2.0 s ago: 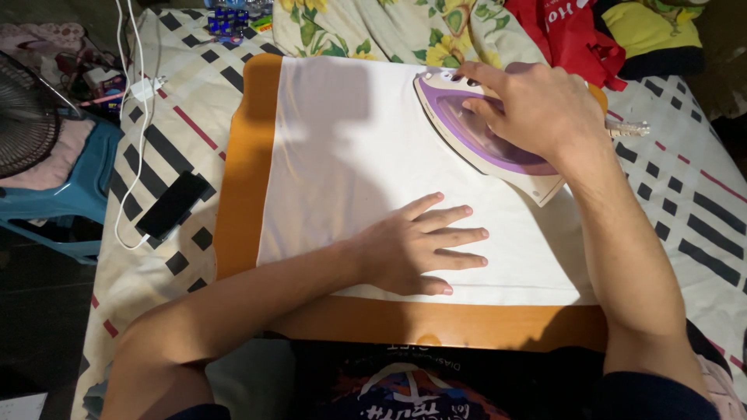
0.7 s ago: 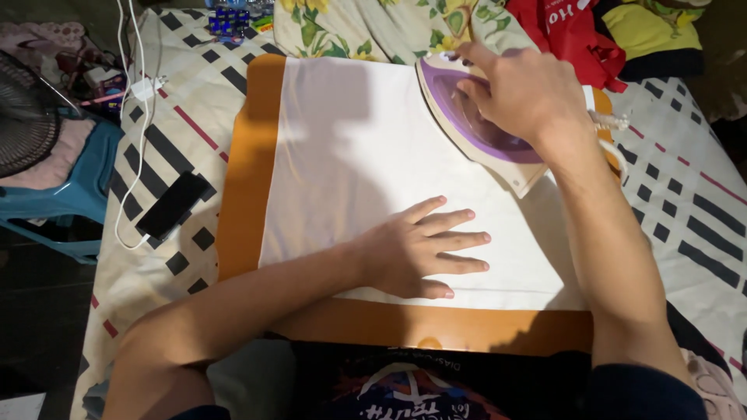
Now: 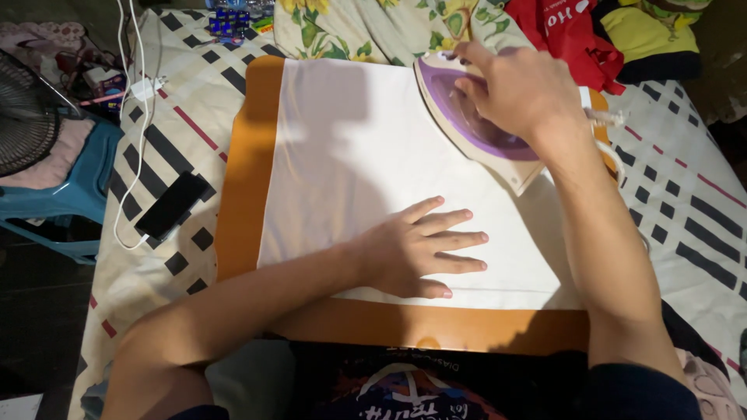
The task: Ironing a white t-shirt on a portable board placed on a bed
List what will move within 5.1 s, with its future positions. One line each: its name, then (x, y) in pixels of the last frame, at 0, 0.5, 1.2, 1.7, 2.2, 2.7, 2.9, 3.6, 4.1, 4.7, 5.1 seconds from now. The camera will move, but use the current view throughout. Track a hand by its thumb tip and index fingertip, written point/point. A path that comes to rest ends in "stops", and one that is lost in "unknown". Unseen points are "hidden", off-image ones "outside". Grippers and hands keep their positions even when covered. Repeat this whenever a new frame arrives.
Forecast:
purple and white clothes iron: (484, 120) (488, 120) (480, 139) (509, 112) (479, 137) (505, 117) (518, 111) (495, 130) (484, 139) (481, 136) (487, 140)
right hand: (460, 76)/(460, 47) (466, 71)/(471, 45) (458, 99)/(461, 68) (494, 64)/(499, 37) (454, 100)/(447, 79) (489, 73)/(486, 48) (501, 61)/(510, 30) (473, 89)/(474, 58) (461, 104)/(457, 72) (459, 96)/(462, 60) (457, 113)/(448, 80)

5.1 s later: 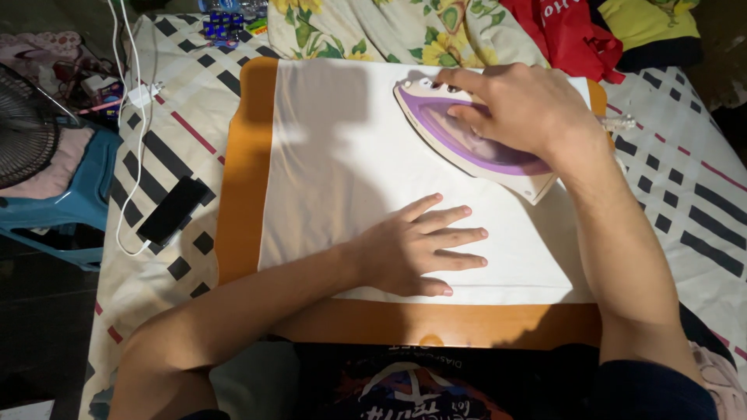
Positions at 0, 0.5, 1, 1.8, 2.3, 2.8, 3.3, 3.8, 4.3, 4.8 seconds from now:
purple and white clothes iron: (482, 136) (488, 138) (487, 136) (485, 130) (494, 147) (493, 134) (515, 178) (497, 172) (477, 133) (494, 180)
left hand: (453, 291)/(482, 264) (454, 291)/(480, 264) (452, 291)/(479, 263) (452, 289)/(481, 264) (450, 288)/(479, 264) (450, 289)/(480, 263) (448, 291)/(479, 265) (452, 320)/(491, 297) stops
right hand: (451, 110)/(441, 76) (461, 118)/(441, 90) (462, 117)/(440, 89) (455, 99)/(450, 69) (470, 138)/(443, 116) (464, 106)/(452, 82) (497, 153)/(480, 123) (471, 140)/(470, 107) (447, 97)/(452, 70) (463, 158)/(462, 130)

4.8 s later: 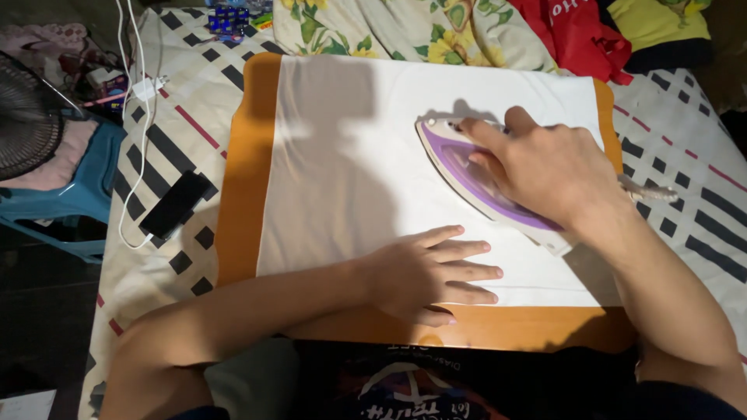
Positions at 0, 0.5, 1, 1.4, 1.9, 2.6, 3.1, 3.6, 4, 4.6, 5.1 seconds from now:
purple and white clothes iron: (498, 180) (486, 171) (470, 152) (490, 183) (502, 199) (466, 165) (491, 195) (504, 208) (505, 212) (497, 232) (509, 222)
left hand: (450, 320)/(494, 300) (454, 319)/(492, 298) (450, 319)/(494, 301) (450, 321)/(493, 302) (446, 319)/(490, 300) (446, 315)/(489, 298) (448, 322)/(491, 303) (459, 318)/(483, 307) (417, 318)/(445, 291) (415, 313)/(436, 287) (419, 312)/(437, 286)
right hand: (468, 156)/(467, 128) (457, 143)/(458, 112) (443, 126)/(441, 89) (460, 163)/(458, 135) (472, 179)/(465, 149) (435, 143)/(432, 114) (461, 182)/(453, 144) (474, 193)/(462, 158) (490, 207)/(458, 184) (506, 219)/(457, 195) (489, 208)/(503, 158)

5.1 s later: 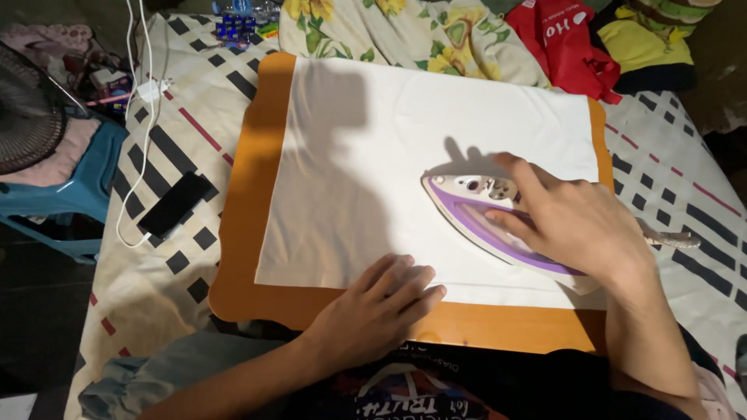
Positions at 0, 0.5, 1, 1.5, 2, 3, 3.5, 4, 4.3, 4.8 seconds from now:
purple and white clothes iron: (509, 229) (517, 233) (518, 236) (502, 240) (523, 250) (514, 245) (516, 259) (503, 248) (503, 261) (471, 213)
left hand: (421, 315)/(439, 289) (419, 309)/(442, 289) (432, 316)/(450, 290) (418, 322)/(445, 292) (431, 350)/(457, 317) (442, 338)/(454, 301) (440, 344)/(455, 302) (442, 349)/(454, 305) (428, 331)/(452, 311) (431, 376)/(453, 308)
right hand: (490, 215)/(504, 168) (505, 224)/(504, 187) (512, 232)/(502, 196) (491, 242)/(482, 200) (514, 252)/(513, 209) (504, 243)/(514, 219) (519, 278)/(497, 232) (496, 264)/(487, 221) (496, 271)/(473, 228) (448, 194)/(439, 150)

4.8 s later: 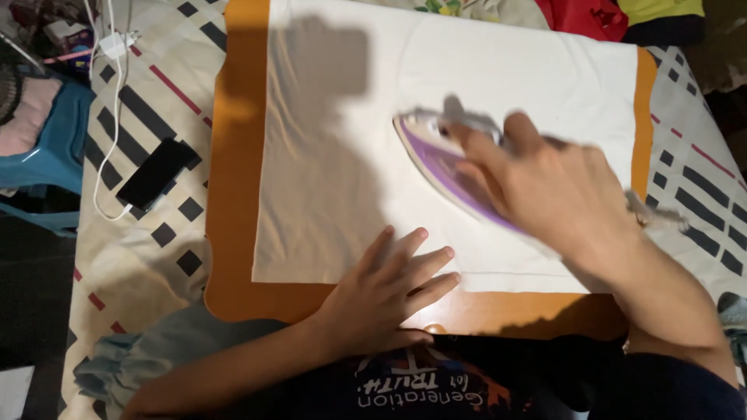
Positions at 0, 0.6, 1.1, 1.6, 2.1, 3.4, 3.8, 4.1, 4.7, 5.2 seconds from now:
purple and white clothes iron: (481, 180) (450, 106) (438, 86) (417, 56) (397, 66) (374, 51) (375, 55) stops
left hand: (433, 345)/(456, 278) (433, 342)/(454, 280) (436, 335)/(452, 280) (440, 333)/(453, 279) (437, 331)/(455, 277) (428, 331)/(451, 275) (429, 332)/(452, 276) (431, 330)/(453, 277) (433, 332)/(453, 278) (444, 310)/(451, 277)
right hand: (456, 159)/(447, 108) (406, 90)/(395, 60) (405, 63)/(389, 29) (383, 9)/outside (358, 19)/outside outside (334, 3)/outside (333, 35)/outside (333, 15)/outside (330, 26)/outside

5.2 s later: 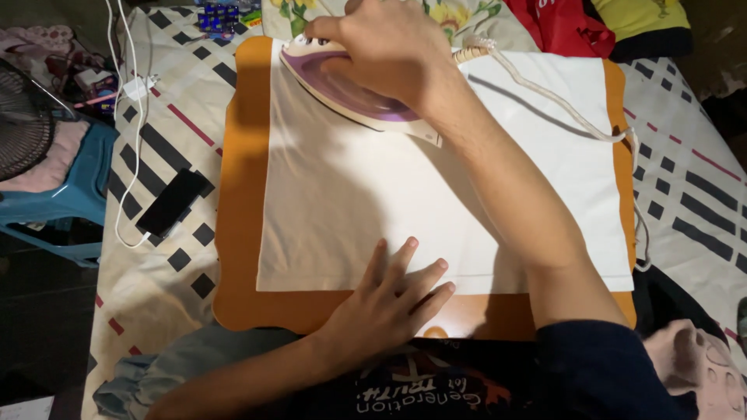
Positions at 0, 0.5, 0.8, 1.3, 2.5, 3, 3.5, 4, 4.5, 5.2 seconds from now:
purple and white clothes iron: (364, 90) (369, 85) (363, 87) (362, 93) (364, 102) (363, 127) (361, 138) (372, 127) (376, 125) (373, 152)
left hand: (444, 319)/(449, 287) (436, 303)/(456, 292) (438, 298)/(454, 298) (443, 305)/(456, 299) (275, 177)/(286, 167) (261, 158)/(268, 122) (262, 159)/(266, 124) (262, 158)/(270, 122) (262, 155)/(274, 124) (261, 157)/(276, 125)
right hand: (325, 64)/(317, 36) (333, 57)/(318, 34) (325, 53)/(330, 33) (323, 76)/(308, 51) (329, 83)/(312, 56) (328, 107)/(311, 88) (322, 125)/(308, 104) (339, 109)/(321, 92) (340, 107)/(325, 87) (335, 144)/(316, 133)

